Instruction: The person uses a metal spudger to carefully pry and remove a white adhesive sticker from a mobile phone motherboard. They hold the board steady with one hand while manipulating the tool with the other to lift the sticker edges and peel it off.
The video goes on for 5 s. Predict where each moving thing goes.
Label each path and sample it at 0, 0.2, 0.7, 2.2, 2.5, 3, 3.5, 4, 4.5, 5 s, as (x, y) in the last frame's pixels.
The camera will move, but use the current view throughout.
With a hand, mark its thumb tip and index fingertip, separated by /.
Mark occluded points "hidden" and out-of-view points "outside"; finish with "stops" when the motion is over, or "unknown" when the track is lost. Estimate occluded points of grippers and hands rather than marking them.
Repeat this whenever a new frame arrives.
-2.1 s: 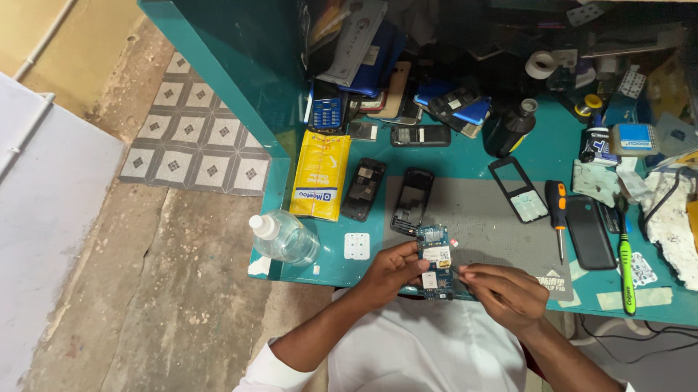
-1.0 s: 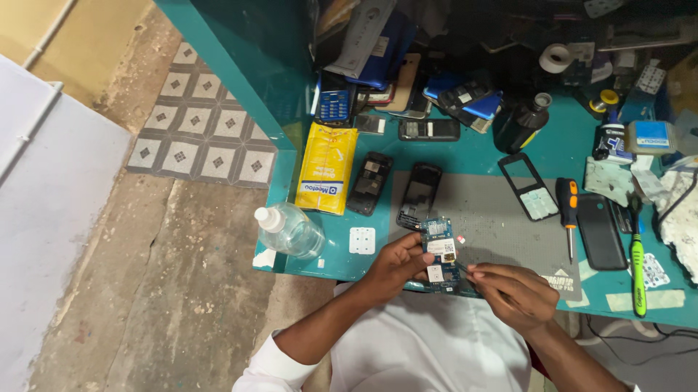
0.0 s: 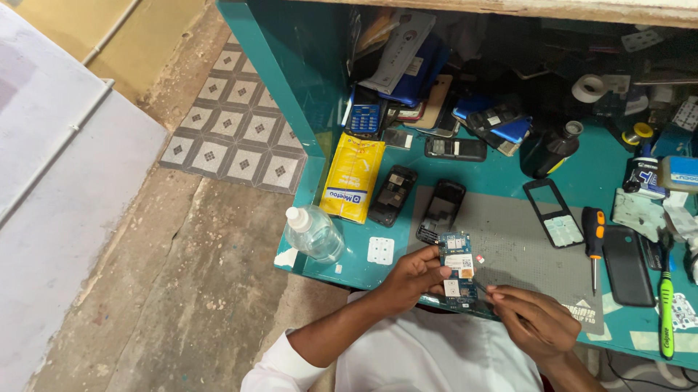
left hand: (448, 270)/(461, 254) (450, 269)/(463, 253) (450, 270)/(462, 255) (455, 284)/(463, 260) (459, 294)/(465, 263) (454, 279)/(461, 261) (451, 273)/(460, 257) stops

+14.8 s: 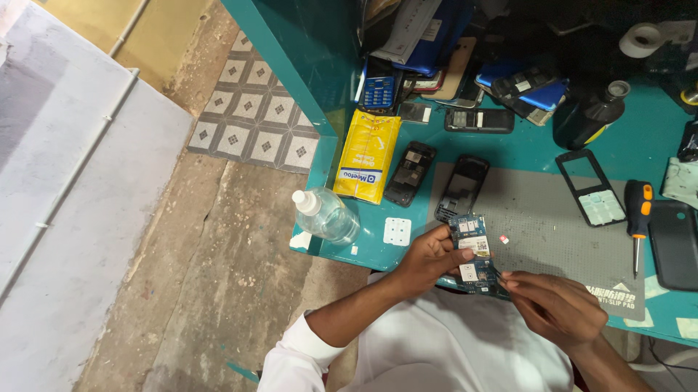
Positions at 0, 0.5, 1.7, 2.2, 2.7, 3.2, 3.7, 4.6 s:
blue phone motherboard with white sticker: (473, 253) (471, 254) (469, 247) (466, 246) (466, 250) (467, 263) (471, 268) (465, 259)
thin metal spudger: (497, 274) (495, 275) (492, 272) (486, 271) (483, 274) (481, 281) (485, 287) (480, 275)
left hand: (468, 253)/(477, 237) (467, 254)/(475, 236) (462, 245)/(470, 230) (460, 243)/(468, 232) (461, 247)/(468, 236) (464, 259)/(470, 248) (467, 264)/(474, 252) (462, 254)/(467, 245)
right hand: (508, 286)/(516, 282) (507, 287)/(511, 283) (497, 275)/(507, 282) (491, 275)/(500, 282) (489, 280)/(494, 287) (497, 288)/(492, 290) (498, 293)/(496, 293) (492, 281)/(490, 286)

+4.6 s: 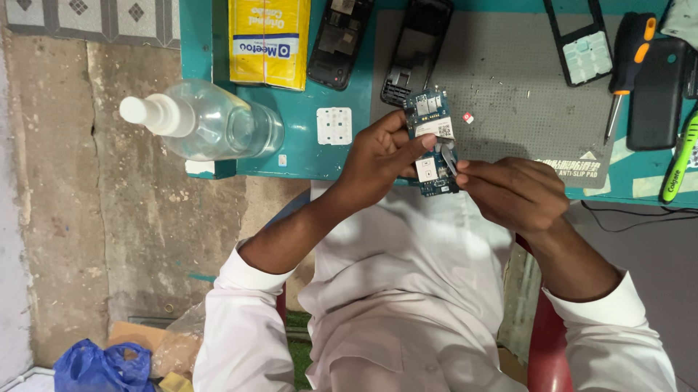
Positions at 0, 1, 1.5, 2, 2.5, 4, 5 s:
blue phone motherboard with white sticker: (433, 143) (431, 147) (431, 142) (432, 140) (427, 138) (423, 153) (428, 150)
thin metal spudger: (452, 163) (450, 167) (450, 166) (473, 163) (475, 157) (471, 163) (474, 156)
left hand: (429, 140)/(435, 122) (427, 144)/(433, 129) (427, 141)/(434, 124) (423, 134)/(431, 120) (432, 143)/(433, 113) (431, 150)/(433, 129) (439, 159)/(440, 123)
right hand: (466, 167)/(464, 175) (462, 175)/(463, 181) (462, 172)/(464, 179) (488, 166)/(494, 176) (487, 160)/(496, 172) (485, 173)/(491, 173) (487, 167)/(493, 168)

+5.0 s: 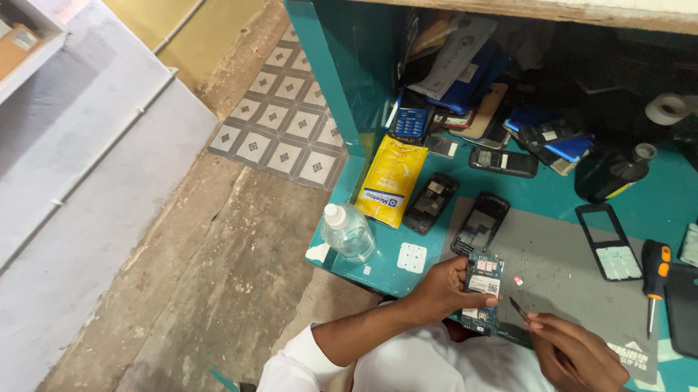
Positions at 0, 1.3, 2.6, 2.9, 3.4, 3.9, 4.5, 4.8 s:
left hand: (492, 301)/(494, 275) (490, 287)/(494, 275) (480, 282)/(485, 270) (482, 289)/(485, 272) (483, 291)/(487, 272) stops

